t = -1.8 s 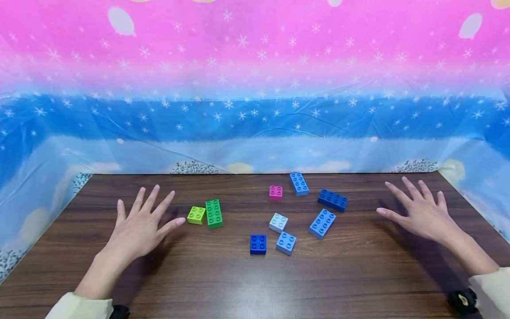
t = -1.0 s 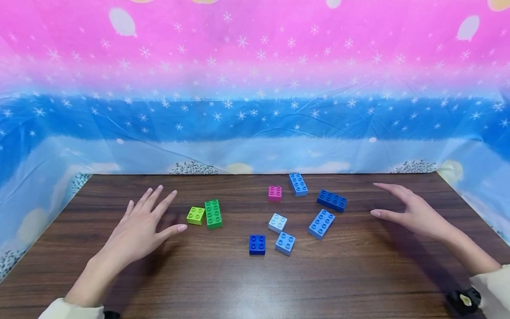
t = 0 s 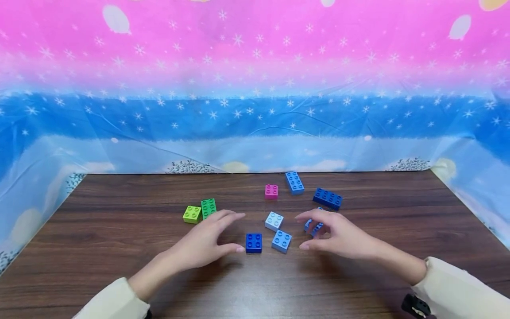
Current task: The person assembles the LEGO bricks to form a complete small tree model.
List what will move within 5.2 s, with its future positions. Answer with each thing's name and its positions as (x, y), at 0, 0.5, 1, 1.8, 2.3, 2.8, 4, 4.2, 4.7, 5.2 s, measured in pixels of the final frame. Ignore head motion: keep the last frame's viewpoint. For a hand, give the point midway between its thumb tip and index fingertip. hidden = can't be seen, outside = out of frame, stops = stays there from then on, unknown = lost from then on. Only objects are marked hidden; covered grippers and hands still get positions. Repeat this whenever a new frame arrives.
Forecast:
dark blue square brick: (253, 243) (253, 243) (254, 242) (254, 242) (254, 243) (256, 241) (280, 237) stops
left hand: (240, 227) (249, 232) (249, 238) (249, 239) (248, 239) (250, 236) (273, 233) stops
right hand: (292, 227) (280, 237) stops

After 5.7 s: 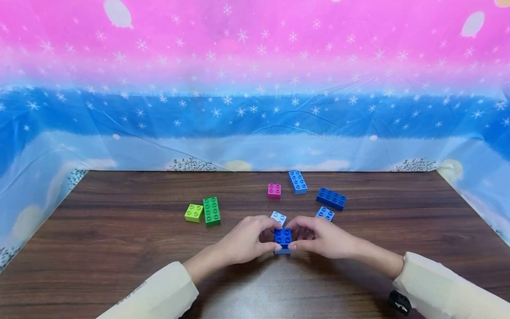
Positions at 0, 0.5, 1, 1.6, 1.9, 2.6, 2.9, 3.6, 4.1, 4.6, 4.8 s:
left hand: (276, 234) (276, 235) (276, 236) (275, 236) (276, 236) (276, 236) (276, 236) (271, 215) (271, 212) (266, 216) (264, 214)

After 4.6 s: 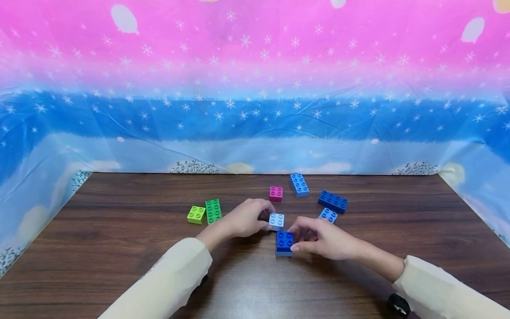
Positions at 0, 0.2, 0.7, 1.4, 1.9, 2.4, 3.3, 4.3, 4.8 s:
pale whitish-blue square brick: (277, 222) (275, 218) (281, 228) (285, 235) stops
left hand: (268, 218) (266, 216) (272, 225) (276, 233) stops
right hand: (284, 237) (284, 237) (284, 238) (285, 238) (285, 238) (284, 231) (284, 233) (299, 222) (312, 220)

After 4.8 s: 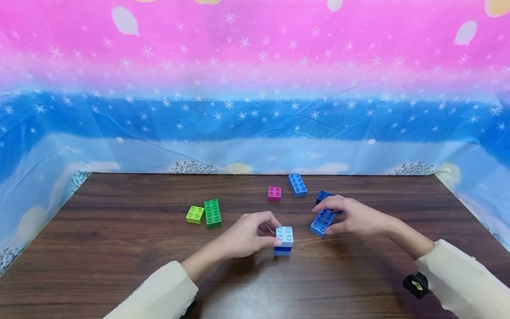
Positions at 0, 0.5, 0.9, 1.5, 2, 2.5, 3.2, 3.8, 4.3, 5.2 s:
light blue long brick: (322, 222) (322, 221) (320, 222) (320, 221) (319, 218) (308, 226) (300, 230) stops
right hand: (310, 219) (311, 221) (308, 222) (308, 221) (307, 217) (297, 225) (289, 227) stops

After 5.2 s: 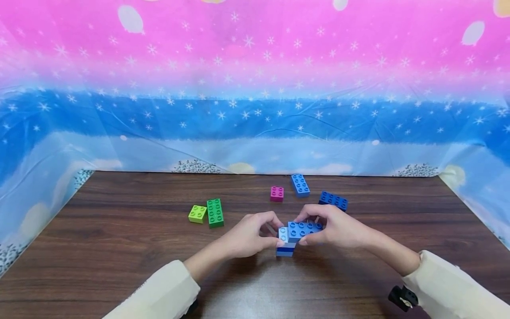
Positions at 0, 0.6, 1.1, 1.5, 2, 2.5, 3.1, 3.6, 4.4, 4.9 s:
green long brick: (214, 213) (214, 213) (214, 213) (214, 213) (216, 213) (219, 213) (227, 215) (228, 215) (233, 215) (233, 217)
left hand: (277, 233) (275, 228) (247, 210) (227, 207) (219, 205) (223, 207) (230, 208) (229, 208) (232, 211) (233, 211)

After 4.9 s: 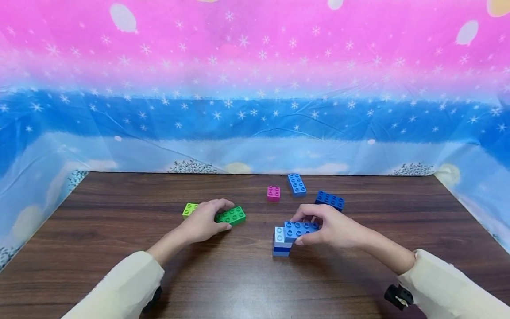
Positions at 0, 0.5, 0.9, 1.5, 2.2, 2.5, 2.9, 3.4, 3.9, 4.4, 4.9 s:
green long brick: (229, 217) (239, 212) (256, 224) (267, 231) stops
left hand: (230, 212) (237, 209) (253, 221) (264, 227) (269, 226) stops

